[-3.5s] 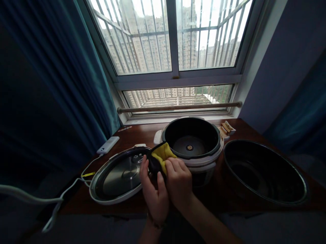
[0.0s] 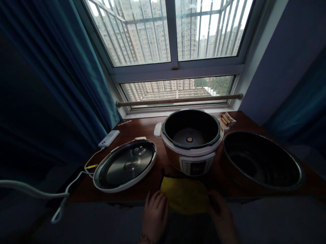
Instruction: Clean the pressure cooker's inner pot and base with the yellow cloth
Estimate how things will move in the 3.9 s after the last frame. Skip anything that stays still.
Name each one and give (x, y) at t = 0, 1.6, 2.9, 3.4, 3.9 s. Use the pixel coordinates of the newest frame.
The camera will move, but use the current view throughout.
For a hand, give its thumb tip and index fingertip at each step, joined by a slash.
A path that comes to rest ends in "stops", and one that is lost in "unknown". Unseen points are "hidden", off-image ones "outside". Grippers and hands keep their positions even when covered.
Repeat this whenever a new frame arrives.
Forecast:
yellow cloth: (185, 195) (189, 186) (182, 193) stops
black-lined inner pot: (258, 164) (258, 164) (282, 170) outside (204, 98)
left hand: (165, 204)/(168, 199) (176, 186)/(178, 180) (244, 162)/(238, 166) (263, 86)/(238, 109) (167, 84)/(157, 90)
right hand: (208, 202)/(206, 194) (242, 204)/(232, 195) unknown

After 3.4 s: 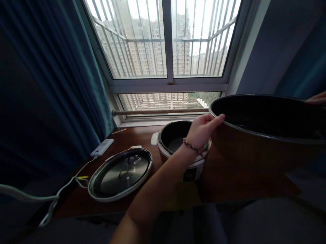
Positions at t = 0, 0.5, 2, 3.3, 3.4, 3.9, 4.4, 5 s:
black-lined inner pot: (267, 129) (194, 115) (185, 134) (185, 138) stops
left hand: (227, 115)/(215, 127) (166, 105)/(158, 109) (164, 130)/(159, 136) (163, 139)/(160, 145) (163, 139)/(160, 145) (163, 140)/(159, 145) (165, 187)/(164, 190) (159, 211)/(170, 195)

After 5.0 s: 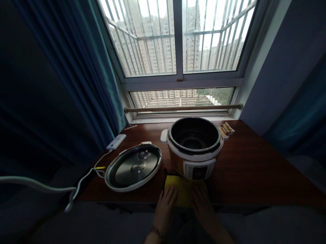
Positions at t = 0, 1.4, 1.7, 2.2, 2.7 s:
yellow cloth: (185, 191) (184, 192) (185, 191) (204, 193) (256, 190)
left hand: (168, 205)/(179, 192) (169, 203)/(178, 191) (168, 204)/(179, 191) (189, 209)/(198, 199) (165, 206)/(168, 195)
right hand: (194, 201)/(191, 188) (193, 204)/(190, 188) (196, 203)/(190, 189) (212, 201)/(211, 191) (246, 184)/(252, 176)

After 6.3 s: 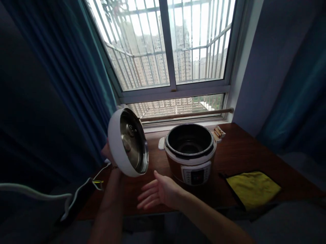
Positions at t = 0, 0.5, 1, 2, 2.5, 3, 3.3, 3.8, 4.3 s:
pressure cooker lid: (139, 147) (167, 138) (188, 139) (191, 141) stops
right hand: (155, 169)/(144, 187) (209, 132)/(207, 124) (217, 122)/(211, 120) (219, 127)/(215, 124) (217, 130)/(216, 124) (216, 131)/(220, 124) (218, 131)/(219, 127) (217, 132)/(217, 127) unknown

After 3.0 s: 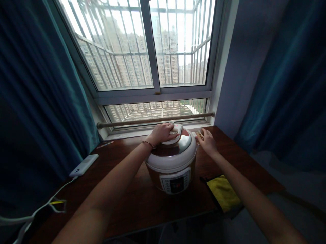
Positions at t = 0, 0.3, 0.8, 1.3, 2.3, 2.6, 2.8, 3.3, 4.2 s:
yellow cloth: (226, 192) (226, 192) (226, 192) (226, 192) (226, 192) (226, 192) (226, 192) (229, 190) (225, 182)
left hand: (178, 135)/(173, 130) (180, 134)/(172, 131) (181, 132)/(171, 130) (141, 135)/(144, 134) (138, 143)/(144, 141) stops

